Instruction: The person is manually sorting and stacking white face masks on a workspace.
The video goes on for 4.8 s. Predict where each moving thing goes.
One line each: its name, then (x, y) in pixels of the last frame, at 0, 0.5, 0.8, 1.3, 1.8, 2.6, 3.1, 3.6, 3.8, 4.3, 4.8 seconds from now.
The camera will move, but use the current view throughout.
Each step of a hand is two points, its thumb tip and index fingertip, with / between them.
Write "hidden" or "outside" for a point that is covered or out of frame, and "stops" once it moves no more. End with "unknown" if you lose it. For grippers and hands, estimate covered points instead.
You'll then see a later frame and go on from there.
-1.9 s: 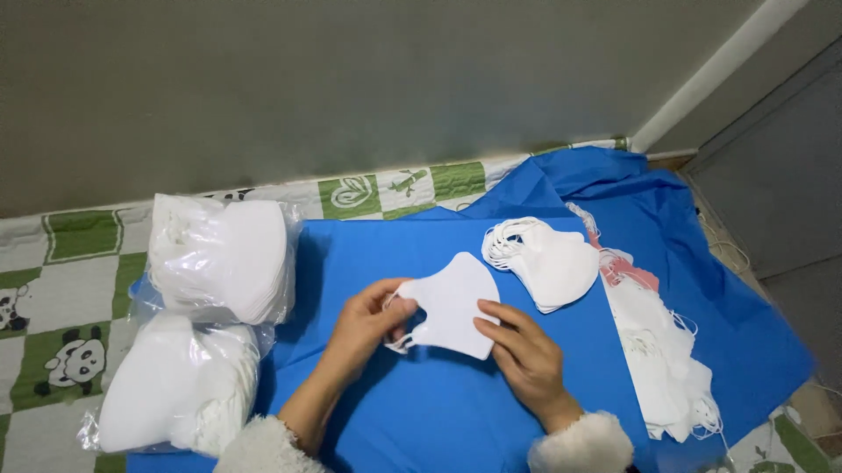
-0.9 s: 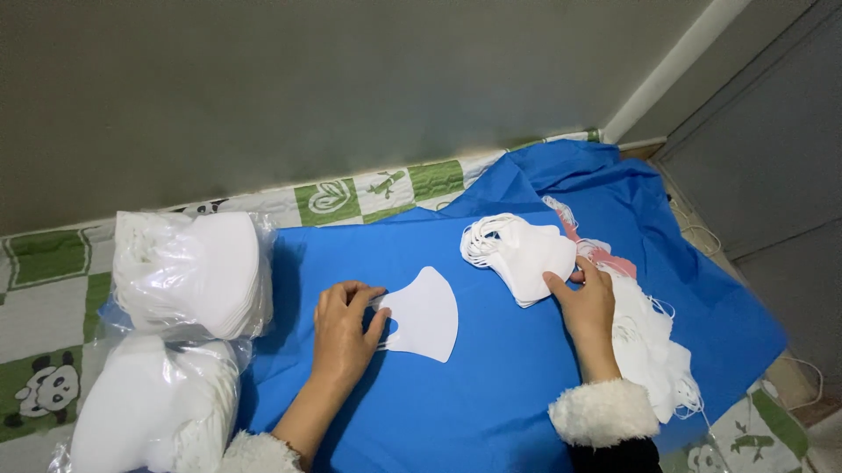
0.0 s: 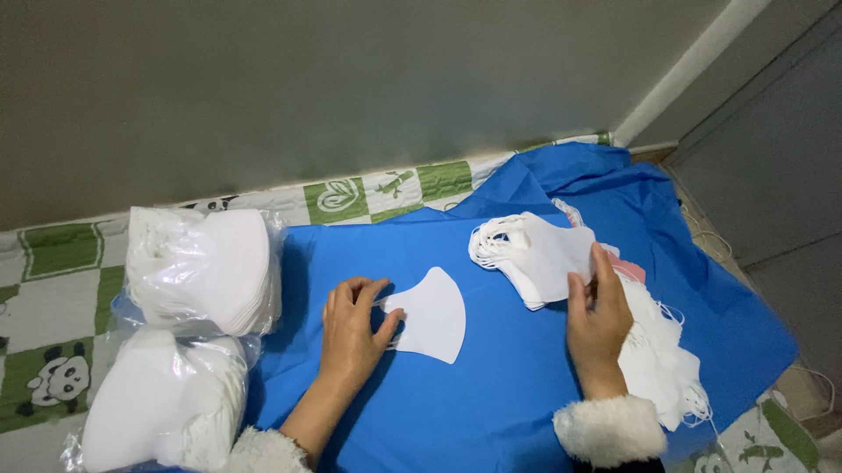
white face mask: (555, 259) (445, 313) (432, 312) (428, 314) (432, 316) (432, 316) hidden hidden hidden hidden hidden
white face mask: hidden (544, 261) (544, 261) (544, 261) (544, 261) (541, 261) (445, 316) (429, 316) stops
left hand: (400, 312)/(386, 283) (405, 313)/(403, 293) (381, 305)/(382, 293) (378, 310)/(377, 302) (375, 310)/(381, 295) (399, 308)/(378, 281) (398, 324)/(395, 296) (378, 315)/(377, 301) (379, 315)/(377, 301) stops
right hand: (573, 275)/(592, 249) (473, 313)/(464, 289) (457, 307)/(454, 280) (448, 309)/(444, 291) (463, 305)/(464, 285) (560, 274)/(577, 258) (470, 318)/(475, 280) (454, 309)/(456, 280) (447, 310)/(449, 284) (519, 281)/(528, 262) (549, 276)/(579, 267)

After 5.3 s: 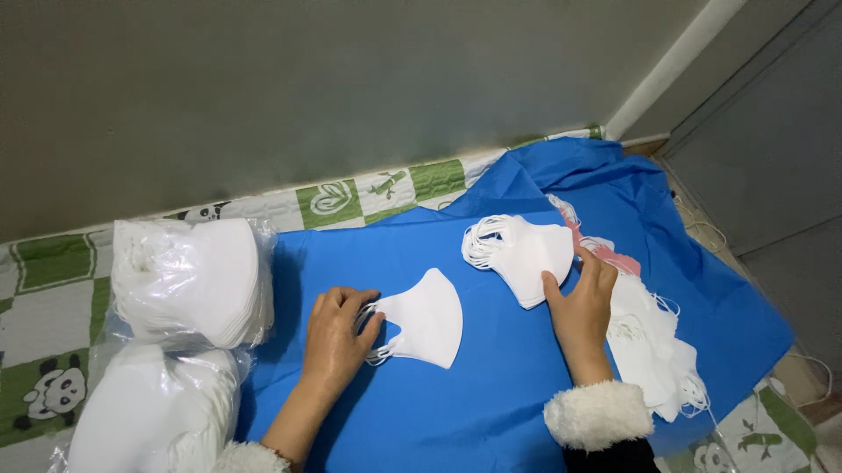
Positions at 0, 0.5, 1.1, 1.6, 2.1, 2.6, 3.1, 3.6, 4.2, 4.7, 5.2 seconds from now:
white face mask: (535, 260) (532, 257) (441, 317) (424, 319) (423, 317) (428, 322) (428, 322) (428, 322) hidden hidden hidden
white face mask: hidden hidden (534, 259) (534, 259) (534, 259) (534, 259) (534, 260) (536, 261) (420, 317) (424, 321) (427, 319)
left hand: (379, 318)/(375, 298) (381, 317)/(375, 296) (390, 328)/(387, 311) (369, 322)/(365, 300) (355, 328)/(366, 295) (379, 319)/(379, 295) (378, 315)/(376, 297) (385, 314)/(366, 276) (362, 327)/(363, 317) (363, 324)/(366, 309) (378, 330)/(376, 302)
right hand: (547, 273)/(578, 251) (555, 270)/(565, 257) (472, 317)/(475, 281) (448, 307)/(447, 280) (449, 310)/(444, 287) (551, 272)/(580, 261) (544, 272)/(577, 255) (559, 276)/(587, 247) (445, 320)/(445, 286) (447, 317)/(444, 293) (546, 274)/(580, 265)

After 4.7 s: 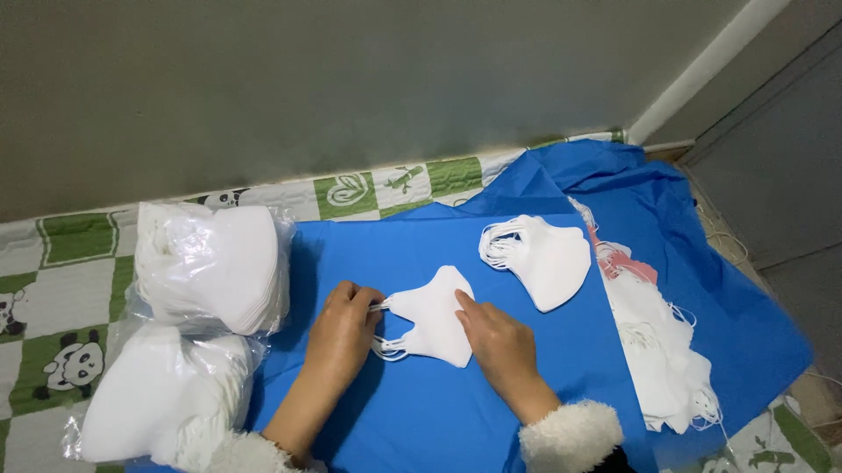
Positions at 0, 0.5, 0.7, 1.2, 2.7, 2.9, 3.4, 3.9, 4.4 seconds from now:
white face mask: (551, 261) (551, 261) (551, 261) (551, 261) (535, 280) (476, 324) (445, 319) stops
left hand: (376, 316)/(380, 301) (390, 323)/(389, 296) (390, 322)/(389, 296) (389, 323)/(388, 296) (423, 327)/(392, 259) (435, 345)/(421, 305) (382, 316)/(379, 319) (378, 316)/(378, 317) (379, 325)/(384, 297)
right hand: (460, 314)/(459, 290) (562, 276)/(597, 269) (557, 276)/(590, 274) (558, 275)/(592, 269) (568, 301)/(570, 289) (528, 313)/(524, 299) (475, 316)/(474, 308) (476, 316)/(474, 313) (468, 315)/(473, 290)

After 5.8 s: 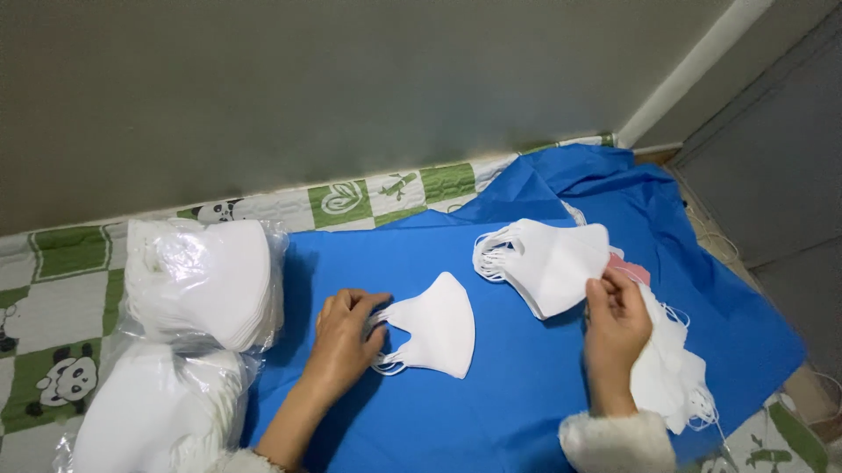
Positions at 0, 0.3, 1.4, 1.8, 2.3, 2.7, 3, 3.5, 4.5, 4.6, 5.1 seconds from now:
white face mask: (562, 263) (469, 333) (440, 324) (440, 324) (440, 324) (440, 324) hidden hidden hidden hidden hidden
white face mask: hidden (546, 263) (546, 263) (546, 263) (543, 265) (501, 313) (453, 324) (440, 324) stops
left hand: (383, 334)/(386, 297) (441, 366)/(408, 281) (390, 330)/(388, 298) (392, 324)/(388, 298) (398, 324)/(386, 299) (419, 333)/(379, 262) (399, 330)/(397, 323) (378, 329)/(378, 316) (392, 334)/(385, 305) stops
right hand: (588, 285)/(600, 268) (511, 325)/(510, 309) (538, 287)/(552, 263) (552, 281)/(584, 268) (562, 284)/(582, 259) (547, 314)/(551, 296) (488, 320)/(485, 308) (470, 320)/(475, 289) (548, 284)/(583, 268) (549, 284)/(585, 265) (563, 283)/(575, 264)

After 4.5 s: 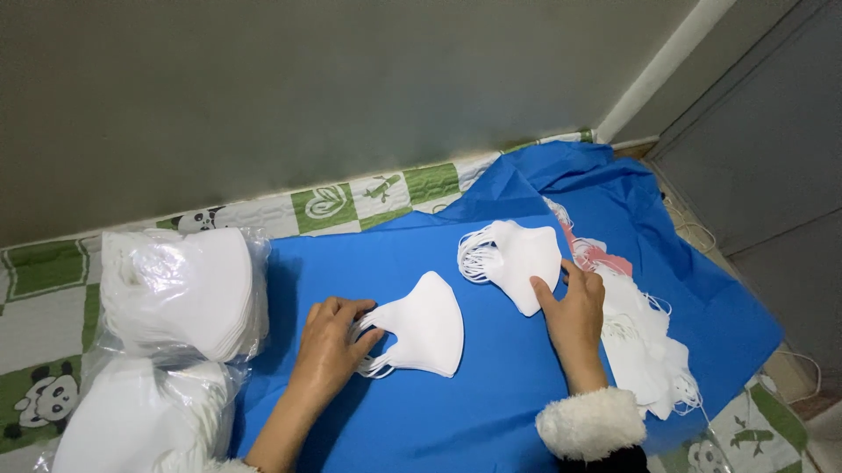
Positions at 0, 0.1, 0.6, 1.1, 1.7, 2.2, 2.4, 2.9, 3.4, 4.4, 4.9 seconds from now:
white face mask: (528, 264) (528, 264) (525, 264) (526, 265) (527, 264) (471, 324) (444, 322) (424, 325) stops
white face mask: hidden hidden hidden hidden hidden (528, 261) (528, 261) (528, 261) (528, 261) (529, 264) (501, 306)
left hand: (378, 336)/(371, 307) (378, 336)/(372, 306) (379, 338)/(372, 307) (379, 338)/(372, 305) (382, 339)/(374, 304) (423, 352)/(396, 284) (383, 334)/(383, 320) (361, 349)/(364, 309) (374, 344)/(368, 305) (379, 341)/(369, 304) (402, 339)/(358, 268)
right hand: (533, 279)/(565, 263) (533, 280)/(567, 260) (547, 278)/(557, 259) (546, 282)/(557, 248) (555, 277)/(565, 264) (530, 323)/(532, 303) (482, 321)/(487, 288) (453, 324)/(447, 300) (525, 289)/(538, 268) (538, 286)/(565, 269) (540, 309)/(542, 299)

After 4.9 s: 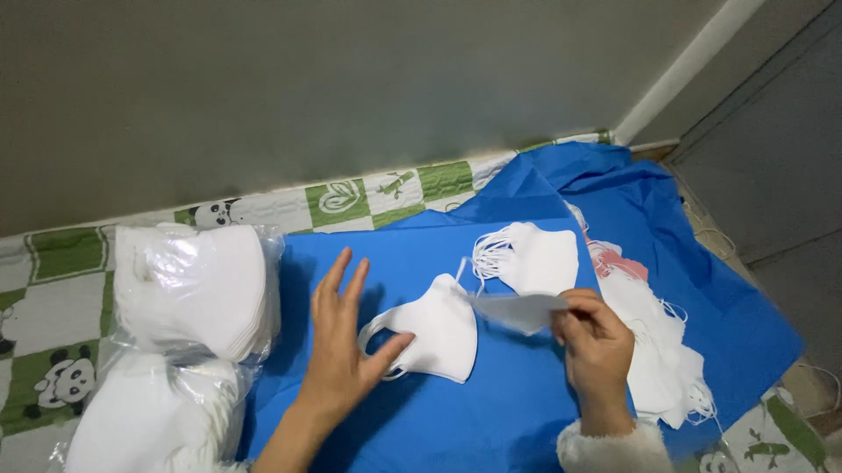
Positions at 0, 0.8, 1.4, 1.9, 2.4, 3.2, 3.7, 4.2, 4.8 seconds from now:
white face mask: (516, 309) (439, 323) stops
white face mask: (545, 261) (545, 261) (545, 261) (545, 261) (545, 261) (545, 261) (545, 261) (536, 269) (546, 279)
left hand: (414, 339)/(372, 266) (373, 336)/(370, 319) (378, 327)/(386, 304) (382, 328)/(386, 303) (383, 327)/(386, 303) (382, 329)/(387, 304) (381, 329)/(386, 305) (382, 330)/(387, 305) (397, 345)/(383, 287)
right hand: (555, 313)/(558, 303) (467, 331)/(468, 302) (465, 331)/(462, 306) (467, 363)/(464, 357) (473, 356)/(469, 353) (546, 284)/(576, 274) (550, 286)/(575, 267) (564, 288)/(569, 275) (581, 303)/(590, 296)

